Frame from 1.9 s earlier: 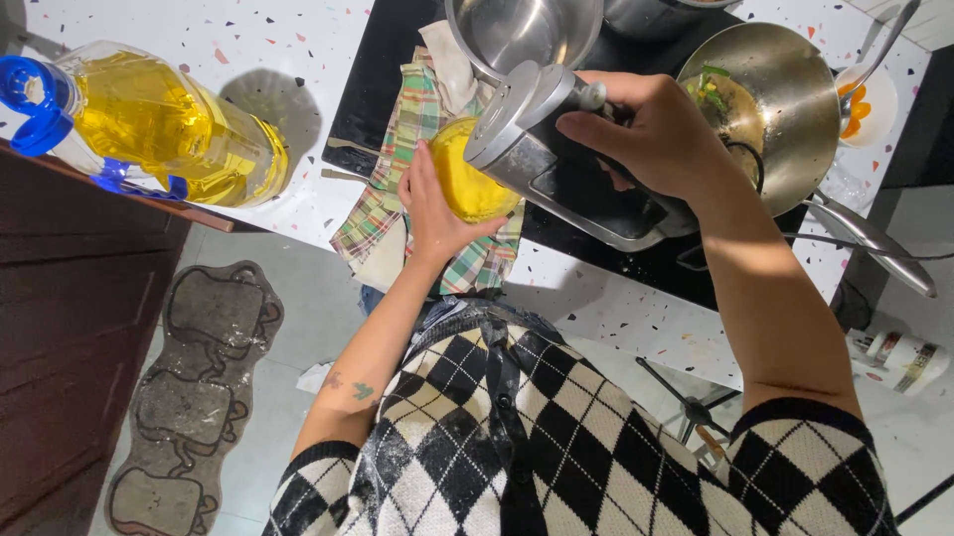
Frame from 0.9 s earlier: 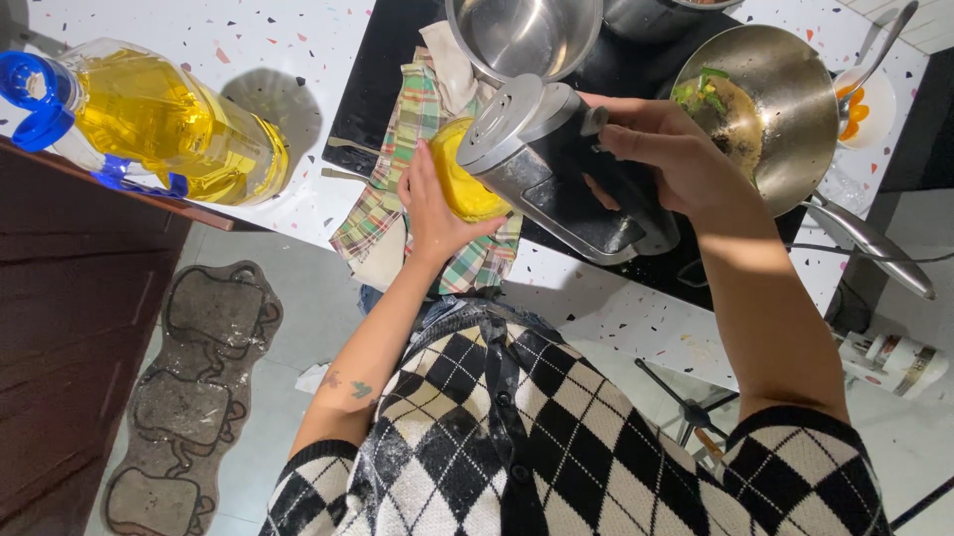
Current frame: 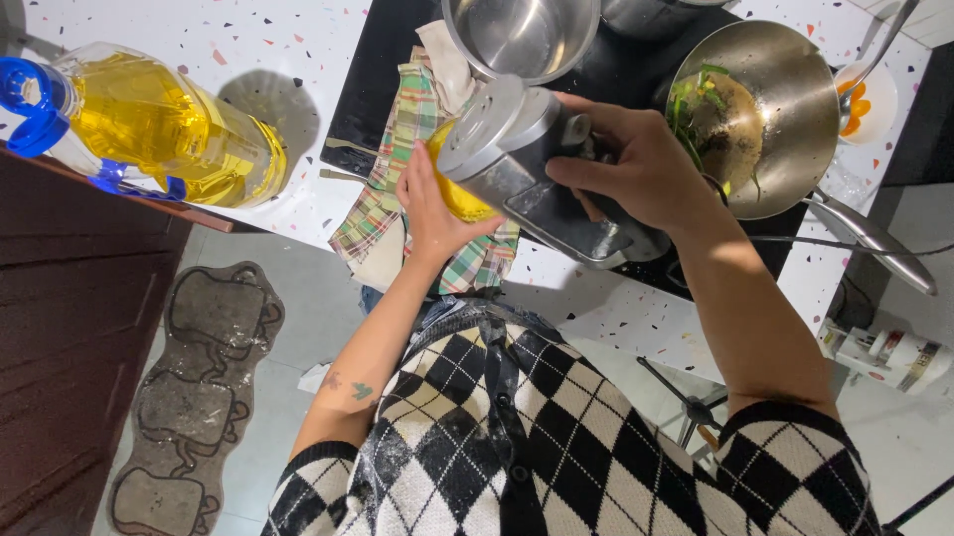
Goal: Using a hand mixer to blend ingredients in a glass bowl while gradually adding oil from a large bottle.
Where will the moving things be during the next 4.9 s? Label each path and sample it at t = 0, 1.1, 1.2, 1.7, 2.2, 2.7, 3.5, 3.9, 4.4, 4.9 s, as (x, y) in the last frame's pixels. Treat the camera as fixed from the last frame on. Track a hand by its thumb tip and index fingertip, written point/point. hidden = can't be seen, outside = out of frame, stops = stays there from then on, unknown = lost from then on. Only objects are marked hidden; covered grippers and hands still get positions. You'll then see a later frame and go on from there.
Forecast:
black and silver hand mixer: (546, 173) (551, 206) (555, 207) (563, 206) (593, 206) (623, 201) (641, 192) (648, 188) (650, 194) (659, 208)
left hand: (503, 222)/(418, 145) (497, 229)/(417, 144) (500, 228)/(417, 144) (475, 233)/(408, 142) (471, 236)/(399, 145) (469, 230)/(385, 143) (418, 152)/(397, 111) (435, 134)/(407, 103) (427, 125)/(385, 99) (399, 170)/(368, 136)
right hand: (553, 174)/(540, 100) (602, 202)/(570, 142) (613, 203)/(585, 145) (630, 220)/(609, 156) (649, 232)/(630, 181) (693, 245)/(647, 192) (721, 242)/(645, 199) (721, 244)/(648, 196) (723, 252)/(652, 210) (743, 253)/(674, 220)

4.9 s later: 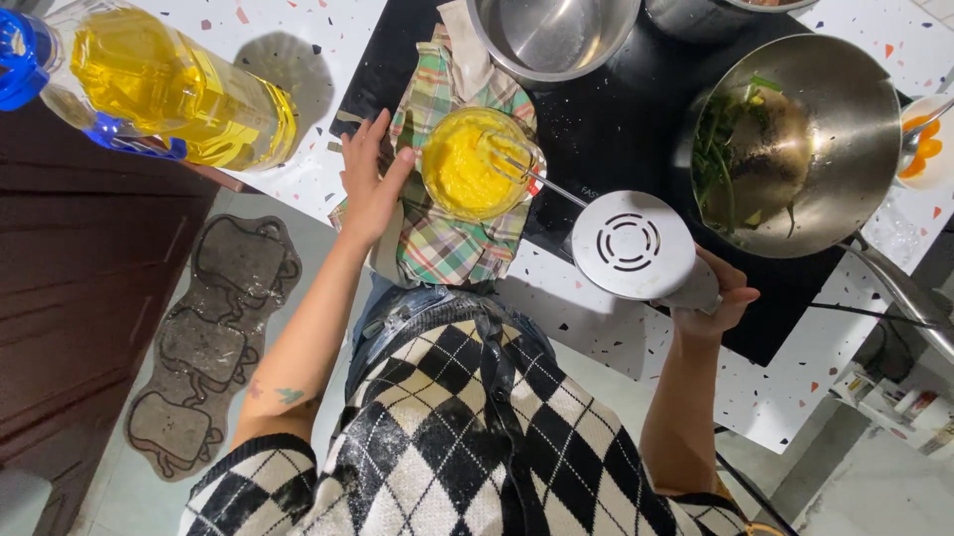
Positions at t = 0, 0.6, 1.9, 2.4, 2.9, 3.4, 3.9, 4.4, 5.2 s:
black and silver hand mixer: (638, 252) (592, 246) (613, 264) (541, 309) hidden hidden hidden hidden hidden
left hand: (406, 155)/(382, 115) (285, 172)/(376, 134) (275, 153)/(342, 90) (119, 279)/(218, 202) outside/(7, 513) outside outside outside outside
right hand: (758, 294)/(691, 245) (757, 255)/(691, 224) (780, 293)/(763, 258) unknown

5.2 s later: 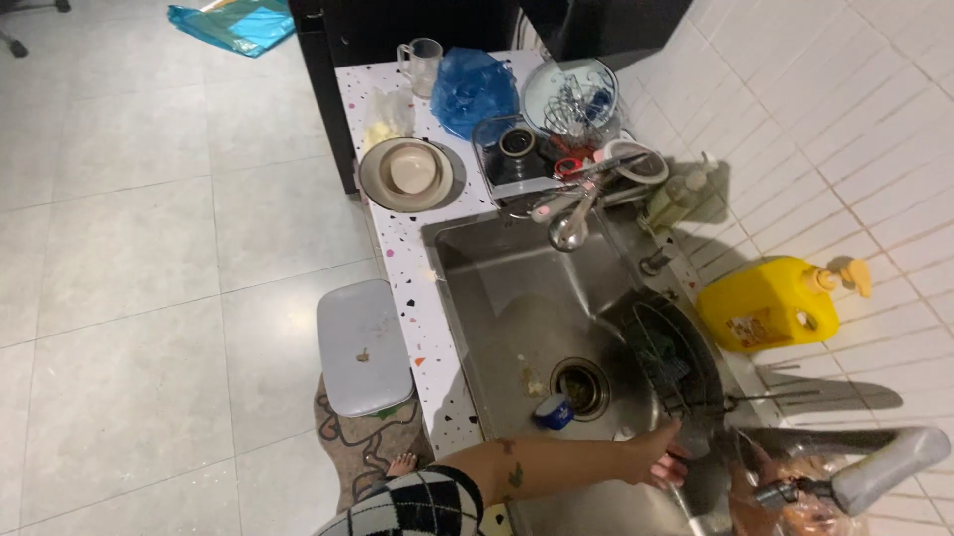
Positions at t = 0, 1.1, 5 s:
clear glass mug: (422, 69) (422, 69) (367, 37)
left hand: (676, 415)/(688, 457) (740, 509)/(724, 484) (350, 66)/(322, 66)
right hand: (770, 507)/(807, 498) outside (537, 519)/(568, 521)

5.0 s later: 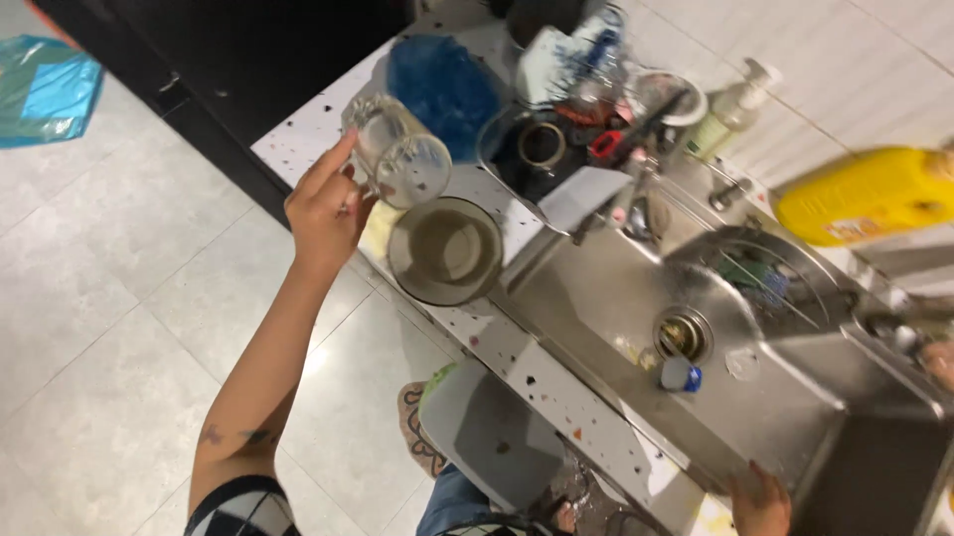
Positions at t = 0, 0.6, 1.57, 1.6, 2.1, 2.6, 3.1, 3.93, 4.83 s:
clear glass mug: (400, 152) (738, 415) outside outside (186, 418) (251, 184) outside outside (371, 57)
left hand: (363, 181)/(339, 206) (712, 435)/(694, 414) outside outside (203, 457)/(154, 492) (234, 222)/(213, 189) (377, 9)/(347, 1) outside (332, 84)/(316, 81)
right hand: (730, 476)/(754, 461) (874, 414)/(904, 403) unknown

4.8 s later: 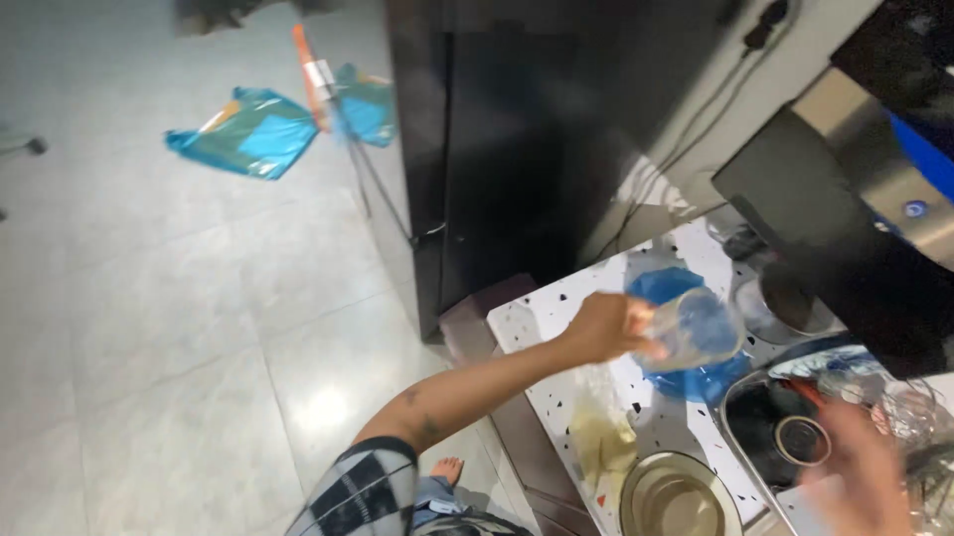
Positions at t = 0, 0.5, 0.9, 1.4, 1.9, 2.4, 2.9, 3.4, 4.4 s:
clear glass mug: (690, 331) outside outside outside outside hidden hidden hidden hidden
left hand: (661, 356)/(633, 335) outside/(523, 527) outside outside outside unknown

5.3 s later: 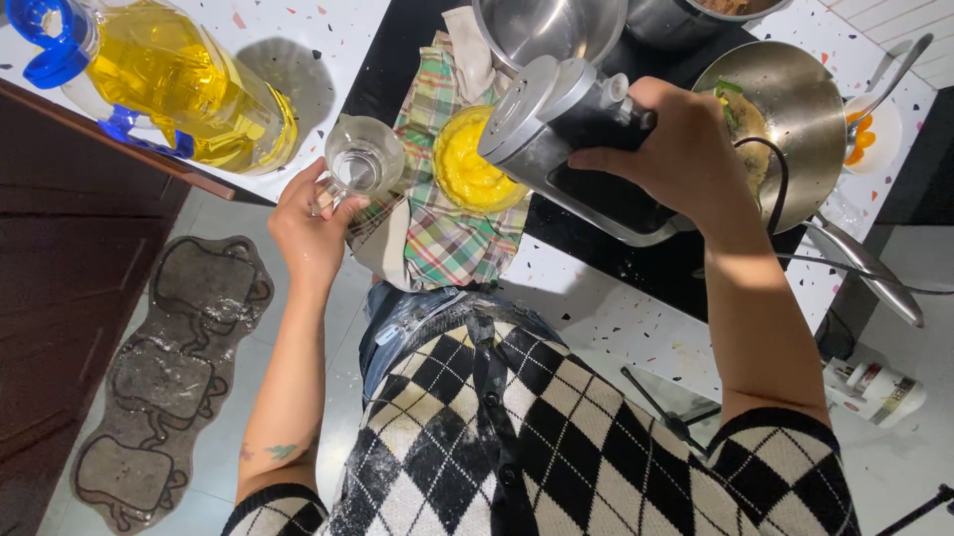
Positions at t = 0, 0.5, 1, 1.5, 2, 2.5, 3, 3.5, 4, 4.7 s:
black and silver hand mixer: (574, 152) (570, 150) (555, 147) (565, 149) (569, 147) (571, 154) (574, 154) (570, 159) (547, 160) (552, 158)
clear glass mug: (361, 159) (345, 182) (341, 176) (340, 174) (325, 174) (325, 174) (325, 174) (325, 174) (325, 174) (372, 168)
left hand: (365, 201)/(330, 190) (357, 217)/(325, 201) (350, 212)/(322, 200) (327, 207)/(312, 214) (304, 200)/(273, 183) (505, 184)/(500, 168) (499, 170)/(503, 161) (505, 163)/(506, 155) (376, 197)/(352, 184) (363, 204)/(331, 206)
right hand: (575, 163)/(626, 125) (573, 163)/(608, 115) (551, 163)/(582, 107) (563, 170)/(604, 115) (571, 169)/(613, 116) (571, 172)/(609, 121) (581, 184)/(625, 124) (573, 186)/(615, 124) (537, 160)/(581, 119) (551, 148)/(550, 129)

